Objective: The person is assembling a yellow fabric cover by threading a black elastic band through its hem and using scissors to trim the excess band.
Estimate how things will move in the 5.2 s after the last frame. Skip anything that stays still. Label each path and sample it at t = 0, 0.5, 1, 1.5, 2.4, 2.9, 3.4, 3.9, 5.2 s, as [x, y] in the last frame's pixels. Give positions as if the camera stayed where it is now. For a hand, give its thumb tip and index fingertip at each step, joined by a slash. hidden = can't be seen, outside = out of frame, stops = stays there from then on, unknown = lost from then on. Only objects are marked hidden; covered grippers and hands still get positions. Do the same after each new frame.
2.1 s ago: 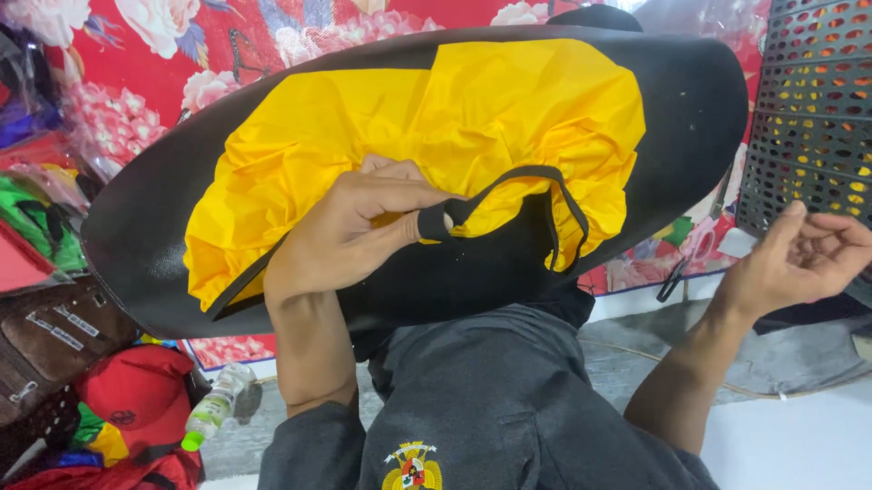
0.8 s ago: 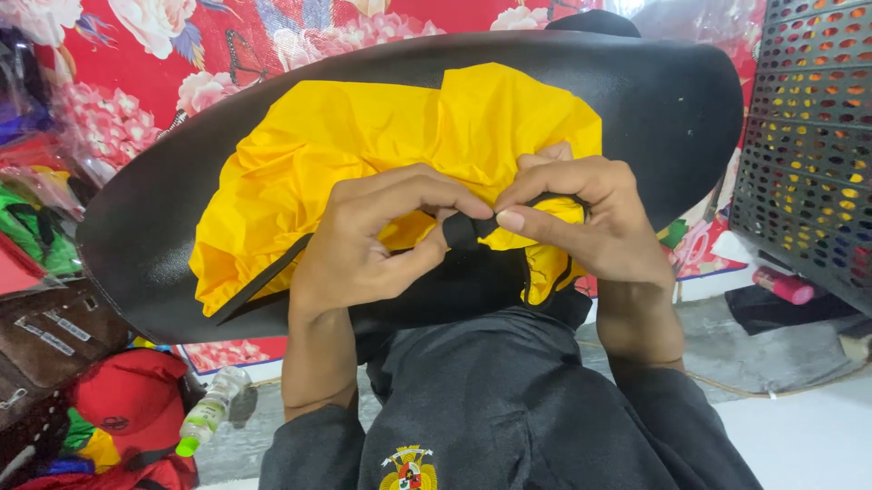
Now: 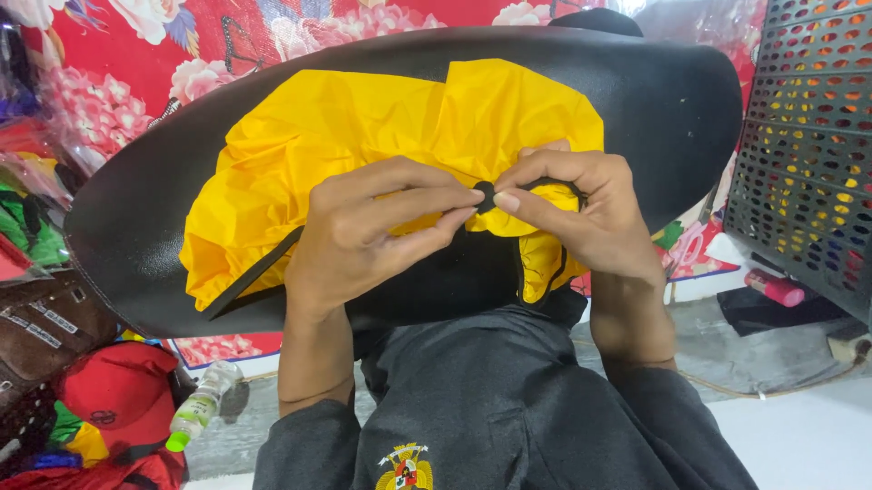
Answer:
yellow fabric cover with black elastic trim: [392, 152] [395, 148] [392, 149] [399, 141] [420, 153] [422, 159] [407, 152] [392, 151] [395, 145]
pink-handled scissors: [696, 231] [696, 231] [696, 231] [696, 231] [701, 222] [699, 225] [798, 264] [684, 213] [620, 188]
left hand: [469, 209]/[475, 200] [467, 205]/[461, 196] [471, 202]/[464, 180] [472, 195]/[466, 184] [487, 170]/[479, 172] [488, 176]/[484, 176] [467, 187]/[470, 175] [463, 186]/[464, 169] [462, 177]/[463, 161]
right hand: [501, 201]/[493, 190] [496, 195]/[493, 187] [500, 190]/[497, 180] [495, 194]/[493, 178] [688, 243]/[697, 240] [685, 249]/[692, 249] [758, 295]/[784, 288] [716, 272]/[748, 244] [673, 232]/[715, 244]

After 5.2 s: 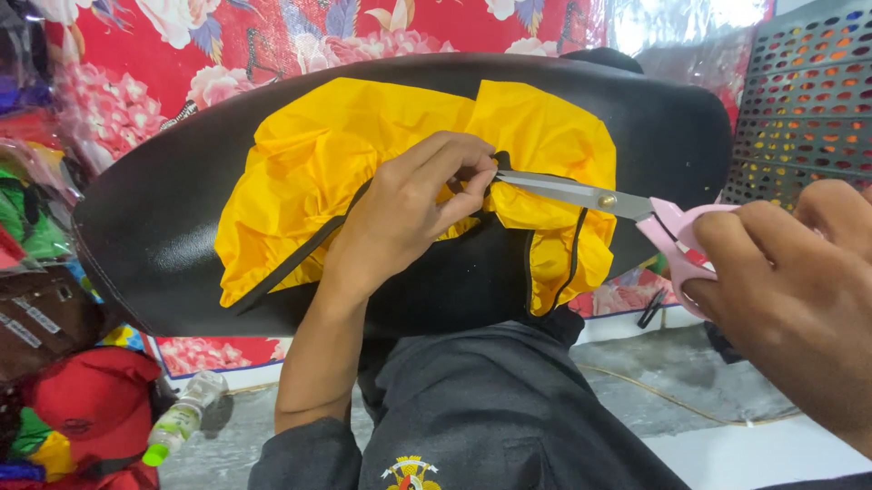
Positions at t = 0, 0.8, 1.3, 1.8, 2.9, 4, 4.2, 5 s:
yellow fabric cover with black elastic trim: [411, 157] [416, 159] [422, 169] [422, 169] [418, 169] [415, 128] [417, 124] [415, 141]
pink-handled scissors: [629, 206] [613, 198] [802, 173] [735, 247] [682, 241] [703, 240] stops
left hand: [487, 184]/[490, 168] [490, 177]/[489, 165] [453, 163]/[450, 166] unknown
right hand: [683, 246]/[722, 258] [679, 247]/[704, 224] [776, 210]/[804, 188] [719, 251]/[720, 274] [674, 265]/[676, 264] [587, 156]/[590, 149] [599, 154]/[613, 144] [621, 168]/[593, 176]

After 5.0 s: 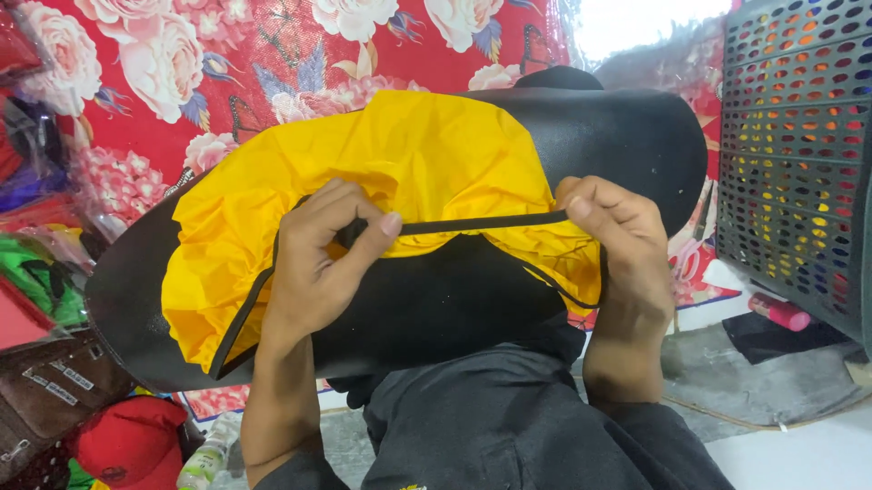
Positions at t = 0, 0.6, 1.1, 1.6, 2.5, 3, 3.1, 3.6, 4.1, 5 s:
yellow fabric cover with black elastic trim: [388, 184] [396, 149] [388, 156] [401, 159] [414, 184] [402, 183] [402, 183] [388, 187] [399, 182] [402, 179]
left hand: [395, 222]/[395, 231] [397, 213]/[383, 187] [419, 205]/[426, 216] [372, 209]/[382, 211] [381, 221]/[362, 217] [393, 210]/[385, 209] [390, 206]/[393, 208] [396, 214]/[417, 243] [372, 206]/[399, 210] [347, 214]/[348, 221]
right hand: [573, 200]/[550, 208] [583, 193]/[607, 201] [551, 206]/[558, 225] [609, 198]/[599, 214] [626, 209]/[638, 208] [530, 209]/[533, 214] [546, 202]/[547, 206] [573, 200]/[558, 236] [561, 208]/[560, 209] [558, 202]/[560, 216]

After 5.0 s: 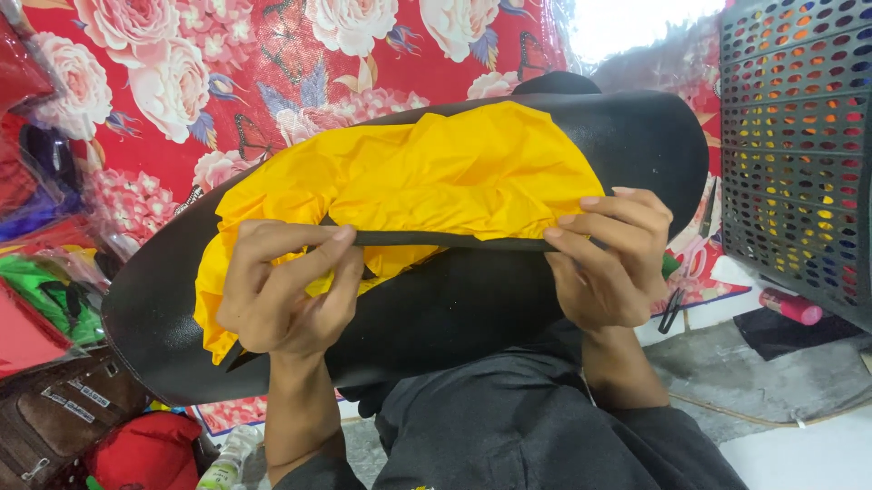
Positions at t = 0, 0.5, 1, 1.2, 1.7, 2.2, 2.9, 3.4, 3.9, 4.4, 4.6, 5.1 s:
yellow fabric cover with black elastic trim: [402, 193] [410, 198] [406, 193] [411, 195] [389, 203] [386, 197] [380, 202] [498, 186] [488, 184] [496, 178] [497, 186] [477, 197]
left hand: [348, 231]/[349, 238] [362, 238]/[360, 245] [289, 201]/[301, 208] [291, 197]/[295, 206] [364, 249]/[372, 251] [357, 219]/[360, 217] [378, 249]/[391, 271] [318, 264]/[299, 281] [354, 243]/[345, 242] [343, 231]/[334, 233] [385, 258]/[389, 245] [367, 248]/[369, 251]
right hand: [551, 211]/[554, 225] [595, 222]/[576, 230] [570, 231]/[575, 248] [610, 212]/[613, 231] [582, 232]/[564, 233] [549, 228]/[561, 232] [517, 253]/[524, 263] [678, 285]/[654, 269] [602, 220]/[599, 237] [601, 224]/[615, 219] [544, 255]/[558, 221] [563, 216]/[552, 215]

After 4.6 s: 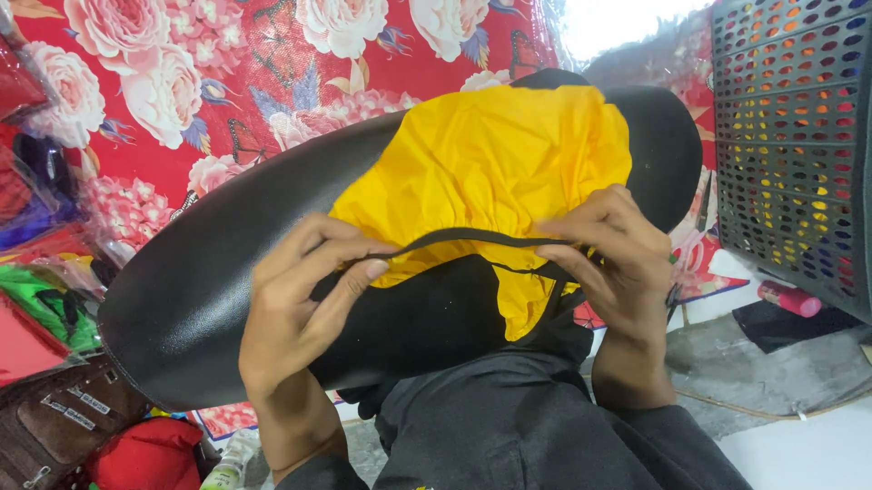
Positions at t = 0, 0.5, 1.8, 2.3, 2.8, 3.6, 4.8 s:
yellow fabric cover with black elastic trim: [490, 184] [471, 196] [461, 182] [467, 178] [451, 204] [439, 205] [435, 205]
left hand: [379, 258]/[383, 245] [361, 249]/[364, 252] [366, 219]/[369, 239] [346, 219]/[356, 236] [420, 270]/[402, 301] [449, 264]/[436, 225] [460, 261]/[448, 243]
right hand: [540, 252]/[552, 218] [557, 213]/[546, 212] [538, 235]/[530, 244] [588, 216]/[584, 228] [540, 255]/[554, 259] [462, 292]/[470, 263] [482, 251]/[464, 248]

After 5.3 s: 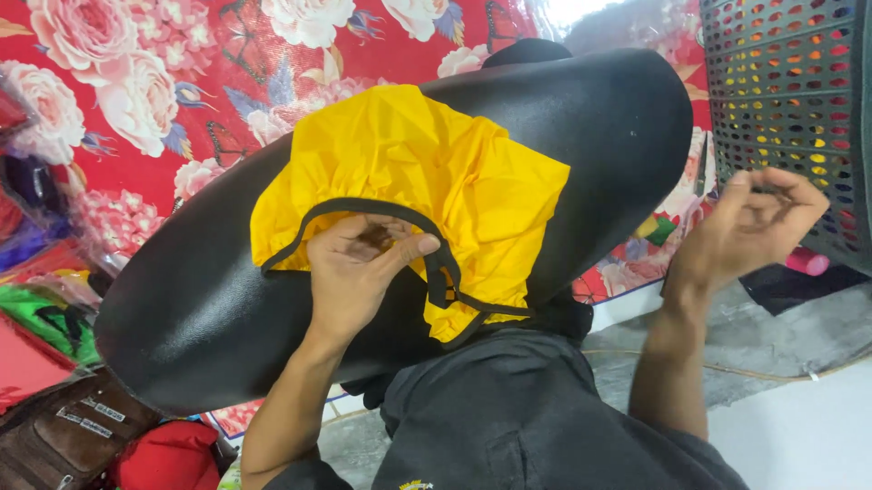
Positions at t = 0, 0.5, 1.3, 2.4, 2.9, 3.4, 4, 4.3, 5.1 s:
yellow fabric cover with black elastic trim: [411, 188] [416, 189] [409, 195] [392, 189] stops
pink-handled scissors: [702, 184] [702, 184] [717, 197] [385, 310] [364, 312] [372, 301] [374, 298] [255, 314] [669, 202]
right hand: [746, 181]/[752, 183] [675, 234]/[677, 221] [677, 223]/[692, 230] [518, 341]/[531, 309] [509, 330]/[523, 302] [505, 321]/[521, 296] [507, 321]/[522, 300] [551, 298]/[565, 279] [682, 215]/[697, 222]

